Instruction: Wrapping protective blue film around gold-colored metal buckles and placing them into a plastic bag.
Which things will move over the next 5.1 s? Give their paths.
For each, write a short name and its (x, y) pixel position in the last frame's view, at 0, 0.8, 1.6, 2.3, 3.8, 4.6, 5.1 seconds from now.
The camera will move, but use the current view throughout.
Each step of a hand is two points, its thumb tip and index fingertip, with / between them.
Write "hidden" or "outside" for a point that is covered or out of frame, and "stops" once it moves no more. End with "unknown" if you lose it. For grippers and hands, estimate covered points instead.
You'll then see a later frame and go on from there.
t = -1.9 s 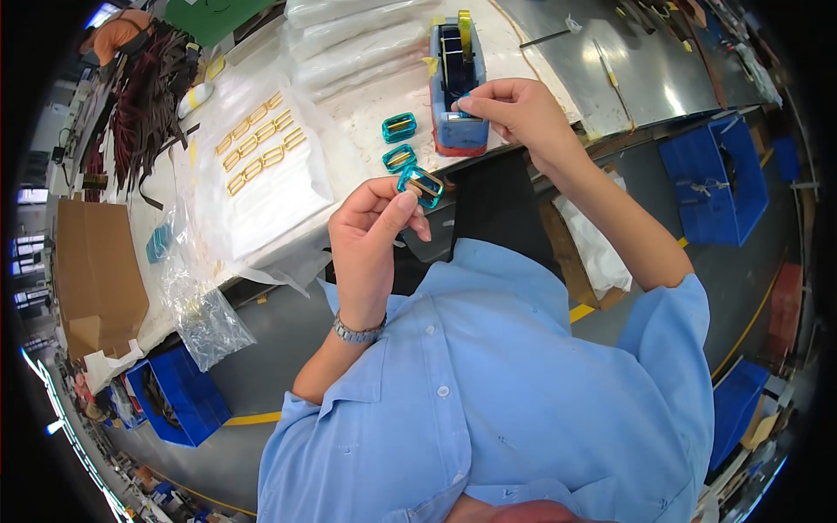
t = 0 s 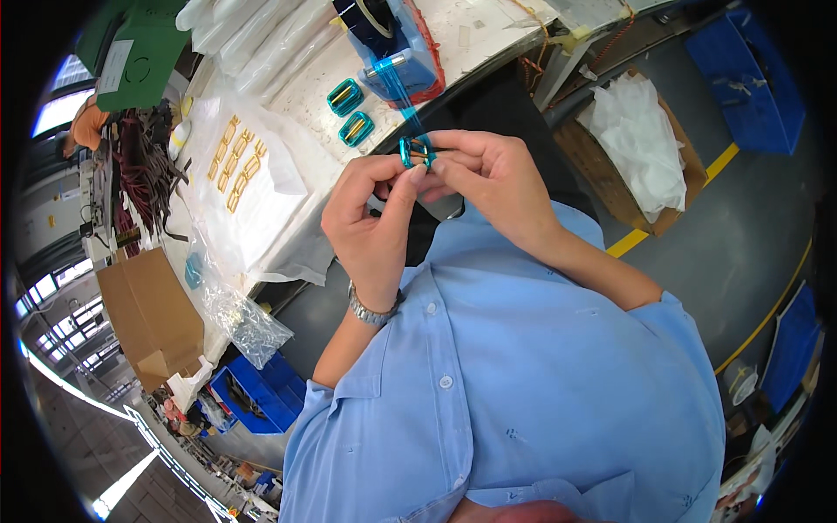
gold buckle wrapped in blue film: (416, 153) (413, 140) (413, 131) (405, 134) (394, 120) (396, 136) (406, 137)
blue protective film strip: (398, 99) (396, 89) stops
left hand: (414, 170)/(404, 167) (407, 143)/(407, 145) (404, 127)/(404, 125) (389, 122)/(412, 127) (382, 124)/(390, 136) (405, 154)/(399, 164) (415, 154)/(410, 170)
right hand: (438, 162)/(419, 140) (436, 139)/(420, 152) (442, 140)/(419, 147) (447, 134)/(431, 147) (417, 115)/(402, 112) (414, 127)/(395, 121) (418, 131)/(401, 124)

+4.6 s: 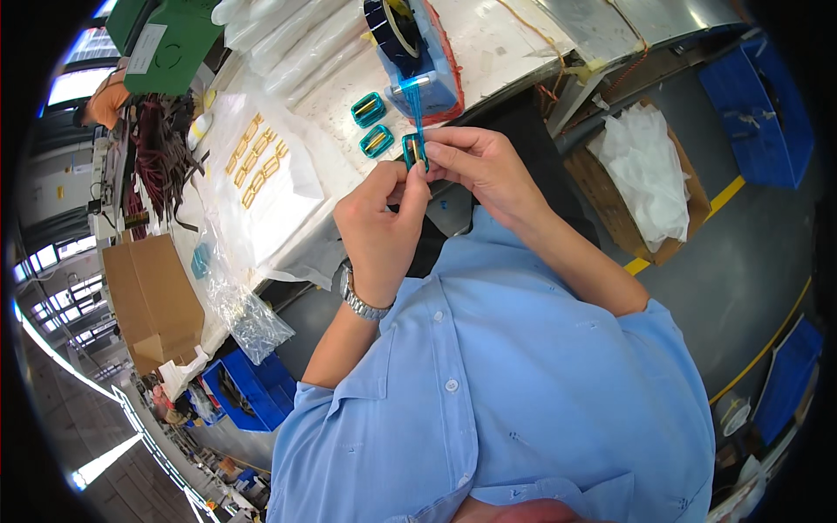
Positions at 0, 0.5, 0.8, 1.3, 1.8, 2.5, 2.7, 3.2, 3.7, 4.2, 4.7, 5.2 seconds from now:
gold buckle wrapped in blue film: (415, 152) (424, 153) (420, 157) (427, 145) (424, 144) (418, 139) (426, 134) (420, 122) (409, 130) (421, 138) (423, 128) (437, 137)
blue protective film strip: (415, 105) (416, 104) (415, 105) (418, 102) (416, 102) (416, 100) (417, 100) (413, 98) (413, 97) (415, 101) (413, 95) (410, 79)
left hand: (421, 169)/(415, 179) (431, 171)/(425, 185) (432, 175)/(426, 188) (429, 160)/(411, 181) (424, 158)/(405, 171) (416, 146)/(408, 158) (416, 130)/(400, 153) (412, 114)/(393, 133) (404, 139)/(400, 136) (411, 127)/(418, 131) (414, 110)/(422, 128) (427, 131)/(437, 152)
right hand: (432, 144)/(414, 137) (436, 149)/(420, 140) (432, 151)/(416, 141) (441, 141)/(422, 137) (434, 143)/(420, 140) (434, 139)/(426, 155) (437, 133)/(432, 151) (429, 121)/(407, 122) (429, 116)/(405, 124) (434, 124)/(423, 139) (430, 113)/(412, 114) (439, 148)/(429, 147)

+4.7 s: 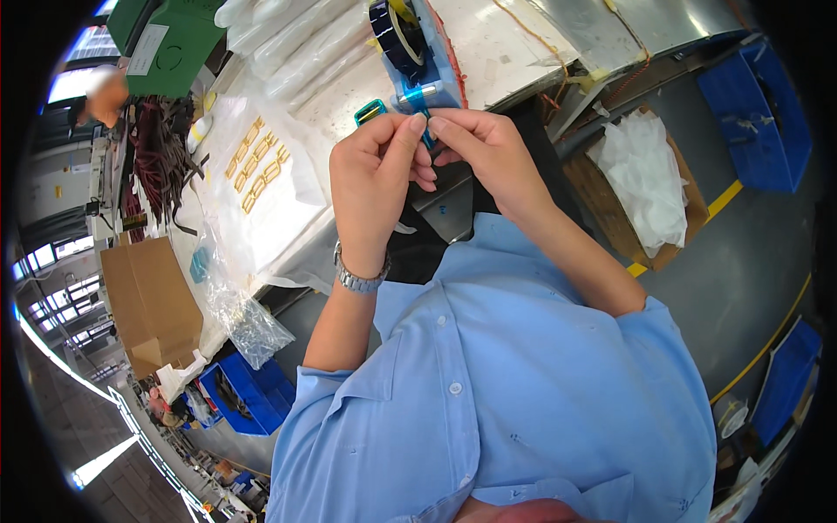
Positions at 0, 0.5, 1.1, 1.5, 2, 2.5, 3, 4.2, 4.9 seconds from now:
gold buckle wrapped in blue film: (428, 136) (440, 145) (447, 216) (439, 210) (428, 211) (429, 214) (431, 234) (431, 220) (432, 222)
left hand: (419, 118)/(427, 137) (431, 139)/(440, 160) (433, 197)/(439, 222) (427, 199)/(434, 213) (419, 216)/(417, 208) (415, 221)/(422, 204) (417, 240)/(410, 238) (422, 221)/(433, 213) (420, 216)/(428, 209)
right hand: (435, 122)/(416, 122) (442, 156)/(432, 155) (454, 199)/(449, 195) (447, 194)/(450, 207) (432, 203)/(436, 207) (443, 203)/(441, 212) (445, 231)/(449, 223) (443, 222)/(440, 222) (444, 228)/(439, 226)

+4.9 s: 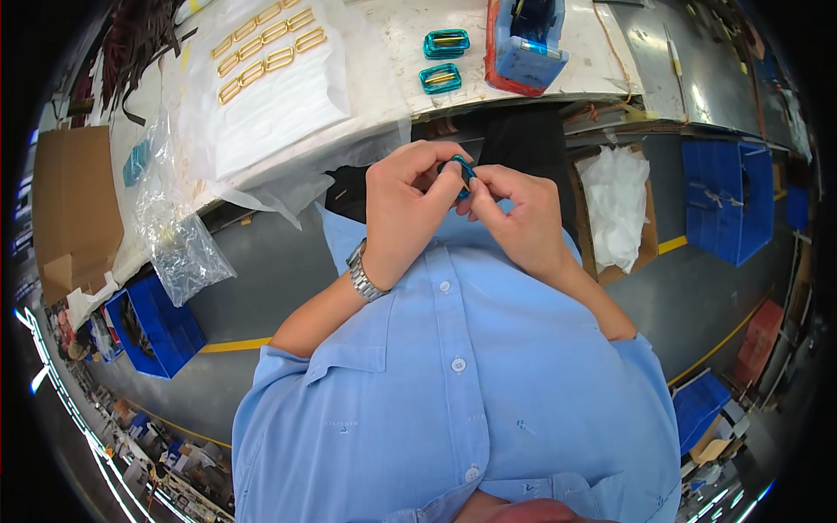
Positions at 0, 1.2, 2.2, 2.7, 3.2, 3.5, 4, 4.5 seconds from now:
gold buckle wrapped in blue film: (462, 177) (466, 180) (465, 189) (472, 186) (483, 172) (487, 182) (423, 56) (414, 81)
left hand: (453, 165)/(462, 162) (457, 180)/(456, 178) (460, 189)/(459, 194) (466, 185)/(466, 192) (474, 176)/(473, 156) (471, 191)/(496, 156) (424, 73)/(414, 46) (401, 104)/(399, 71)
right hand: (474, 187)/(465, 183) (477, 181)/(480, 157) (475, 187)/(471, 172) (483, 182)/(478, 169) (497, 179)/(486, 187) (498, 178)/(488, 186) (512, 173)/(497, 177) (508, 184)/(497, 191)

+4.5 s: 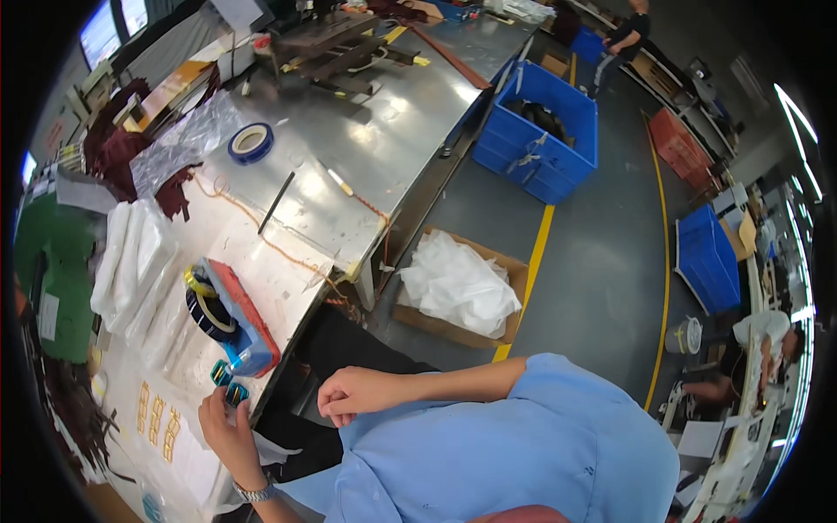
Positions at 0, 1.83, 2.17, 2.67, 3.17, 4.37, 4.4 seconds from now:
gold metal buckle: (173, 429) (173, 429) (173, 429) (172, 412) (212, 432) (293, 394) (294, 394)
blue protective film strip: (233, 356) (263, 371) (266, 375) (265, 372) (265, 377) (257, 373) (257, 373)
left hand: (243, 408)/(224, 393) (269, 430)/(272, 424) (161, 444)/(161, 438) (175, 420)/(172, 417) (198, 444)/(201, 433) (284, 403)/(289, 405) (284, 402)/(289, 404)
right hand: (326, 409)/(329, 414) (296, 392)/(300, 395) (301, 397)/(304, 400) (302, 398)/(294, 394) (303, 406)/(298, 407) (297, 414)/(288, 400) (298, 414)/(288, 400)

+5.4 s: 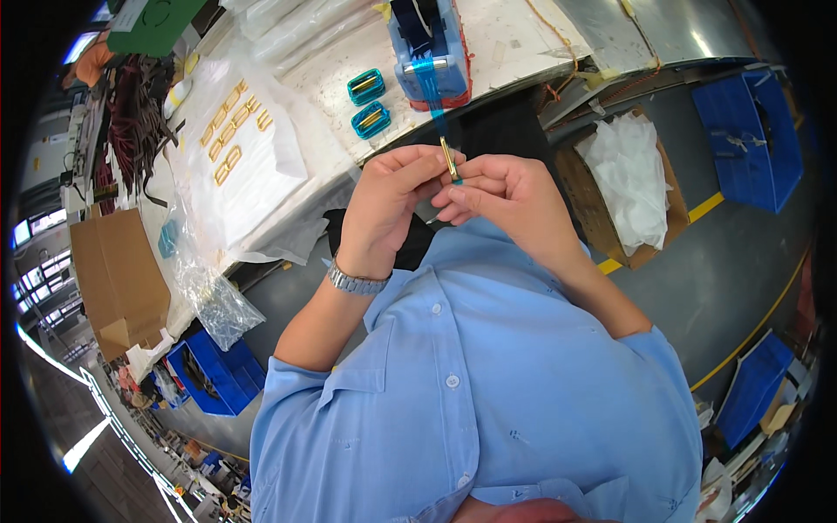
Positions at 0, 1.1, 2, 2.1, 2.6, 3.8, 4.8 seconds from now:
gold metal buckle: (449, 160) (450, 131) (431, 105) (430, 103) (432, 119) (426, 121) (428, 107)
blue protective film strip: (433, 101) (435, 86) (425, 77) stops
left hand: (435, 154)/(453, 156) (433, 157)/(440, 156) (427, 104)/(430, 116) (427, 104)/(431, 118) (423, 119)/(428, 138) (415, 109)/(400, 122) (424, 119)/(426, 115)
right hand: (456, 191)/(446, 184) (443, 154)/(439, 112) (433, 123)/(424, 106) (428, 126)/(422, 112) (428, 143)/(417, 132) (418, 144)/(421, 112) (444, 126)/(436, 89)

